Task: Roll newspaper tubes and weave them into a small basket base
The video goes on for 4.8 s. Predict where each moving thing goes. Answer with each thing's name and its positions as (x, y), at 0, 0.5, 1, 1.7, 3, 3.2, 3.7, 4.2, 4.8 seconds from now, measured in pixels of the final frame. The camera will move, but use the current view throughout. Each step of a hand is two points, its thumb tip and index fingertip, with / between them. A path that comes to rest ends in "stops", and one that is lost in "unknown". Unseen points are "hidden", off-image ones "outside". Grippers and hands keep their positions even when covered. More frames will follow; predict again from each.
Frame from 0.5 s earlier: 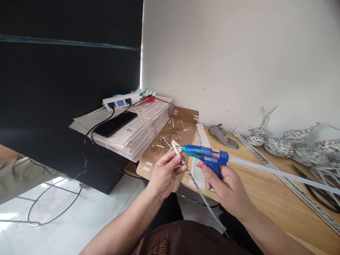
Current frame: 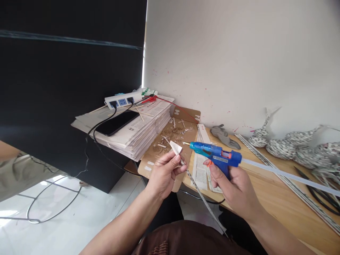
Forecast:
blue hot glue gun: (218, 155) (212, 154) (203, 154) (188, 142) (178, 141) stops
rolled newspaper tube: (198, 189) (195, 189) (193, 189) (192, 189) (212, 196) (201, 185) (195, 183) (204, 198) (201, 199)
left hand: (181, 156)/(182, 152) (179, 157)/(180, 155) (177, 157)/(178, 155) (173, 157)/(174, 154) (180, 158)/(181, 156) (178, 159)/(178, 159) (176, 160)/(176, 159) (178, 163)/(178, 159) (178, 163)/(177, 158)
right hand: (210, 167)/(212, 177) (205, 165)/(206, 175) (199, 166)/(196, 168) (189, 142)/(185, 155) (193, 171)/(194, 186) (189, 178)/(192, 188) (187, 176)/(187, 187) (186, 172)/(186, 189) (185, 173)/(182, 193)

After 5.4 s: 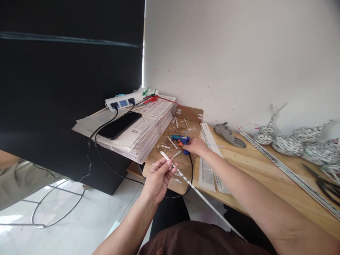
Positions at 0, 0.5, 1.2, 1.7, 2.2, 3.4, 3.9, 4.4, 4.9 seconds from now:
blue hot glue gun: (183, 141) (191, 141) (200, 144) (213, 161) (216, 164) (214, 169) (212, 173) (212, 169) (207, 171)
rolled newspaper tube: (199, 193) (200, 192) (199, 194) (207, 195) (210, 197) (210, 196) stops
left hand: (171, 162)/(170, 158) (170, 159)/(168, 154) (172, 160)/(170, 155) (183, 157)/(182, 153) (187, 158)/(186, 154) (186, 159)/(185, 155) (186, 160)/(185, 153) (185, 161)/(186, 154) (185, 160)/(186, 156)
right hand: (180, 146)/(187, 149) (189, 146)/(192, 147) (200, 153)/(203, 150) (213, 173)/(208, 171) (215, 177)/(210, 172) (215, 178)/(214, 176) (213, 183)/(213, 180) (213, 179)/(209, 176) (213, 182)/(213, 180)

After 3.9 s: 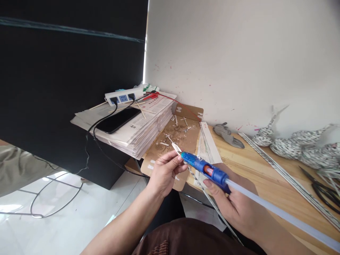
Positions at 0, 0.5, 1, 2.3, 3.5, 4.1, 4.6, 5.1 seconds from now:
blue hot glue gun: (207, 170) (208, 166) (204, 169) (206, 148) (179, 137) stops
rolled newspaper tube: (203, 191) (203, 190) (203, 191) (201, 192) (201, 171) (234, 192) (249, 200) (271, 220)
left hand: (183, 156)/(182, 150) (182, 157)/(183, 151) (182, 157)/(183, 153) (179, 158)/(180, 152) (191, 158)/(190, 157) (225, 172)/(220, 172) (241, 179)/(234, 181) (247, 177)/(243, 178)
right hand: (208, 180)/(208, 177) (208, 176)/(205, 173) (208, 180)/(208, 177) (204, 158)/(203, 158) (202, 174)/(203, 182) (237, 193)/(232, 208) (250, 200)/(245, 215) (257, 198)/(254, 217)

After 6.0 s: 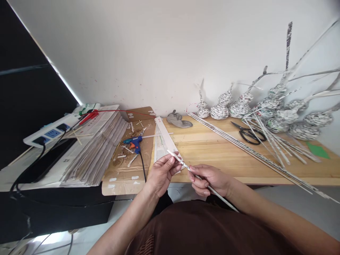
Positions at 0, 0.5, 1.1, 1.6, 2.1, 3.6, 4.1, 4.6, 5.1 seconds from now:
blue hot glue gun: (135, 142) (135, 142) (135, 142) (135, 142) (135, 142) (171, 148) (168, 153) (167, 154) (165, 154)
rolled newspaper tube: (201, 180) (194, 178) (180, 172) (170, 176) (154, 178) (169, 173) (167, 173) (166, 175) (164, 175)
left hand: (176, 159)/(177, 154) (175, 159)/(174, 159) (169, 160)/(170, 157) (147, 158)/(148, 155) (129, 161)/(129, 157) (146, 150)/(145, 149) (144, 151)/(145, 148) (143, 152)/(144, 149) (141, 153)/(141, 150)
right hand: (190, 168)/(193, 180) (186, 167)/(188, 183) (176, 171)/(178, 180) (155, 153)/(159, 162) (130, 148)/(137, 147) (166, 160)/(164, 158) (165, 163)/(166, 163) (166, 164)/(166, 163) (163, 165)/(162, 163)

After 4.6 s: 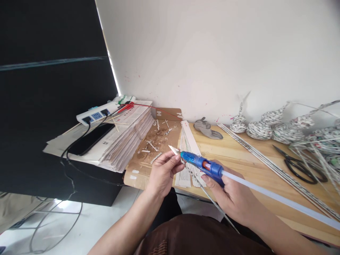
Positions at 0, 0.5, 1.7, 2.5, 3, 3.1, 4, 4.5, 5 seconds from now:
blue hot glue gun: (203, 165) (201, 165) (161, 139) stops
rolled newspaper tube: (203, 188) (200, 188) (175, 184) (212, 188) (211, 176) (212, 176) (213, 184) (216, 186) (218, 191)
left hand: (180, 156)/(178, 153) (177, 157)/(175, 153) (155, 162)/(154, 160) (185, 160)/(183, 159) (200, 164)/(197, 165) (203, 165)/(200, 165) (204, 171)/(199, 171) (203, 173)/(199, 171) (190, 163)/(187, 163)
right hand: (205, 177)/(203, 175) (202, 177)/(199, 174) (159, 131)/(159, 143) (196, 168)/(196, 182) (212, 178)/(210, 187) (213, 177)/(210, 189) (215, 188)/(215, 197) (220, 190)/(214, 198) (228, 202)/(223, 208)

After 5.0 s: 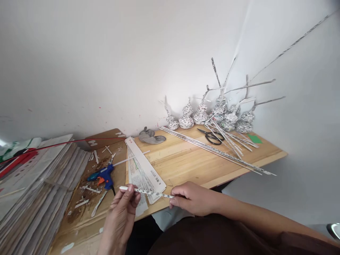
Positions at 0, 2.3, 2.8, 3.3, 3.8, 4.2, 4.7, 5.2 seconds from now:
woven paper base with long spokes: (214, 126) (214, 126) (213, 122) (204, 119) (161, 172) (144, 175) (136, 168) (133, 166)
left hand: (134, 186)/(132, 187) (151, 193)/(163, 188) unknown
right hand: (172, 202)/(174, 209) (185, 156)/(188, 162) (214, 128)/(215, 121) (222, 128)/(212, 116) (184, 168)/(165, 166) (179, 148)/(168, 135) (171, 152)/(171, 153) (147, 183)/(142, 193)

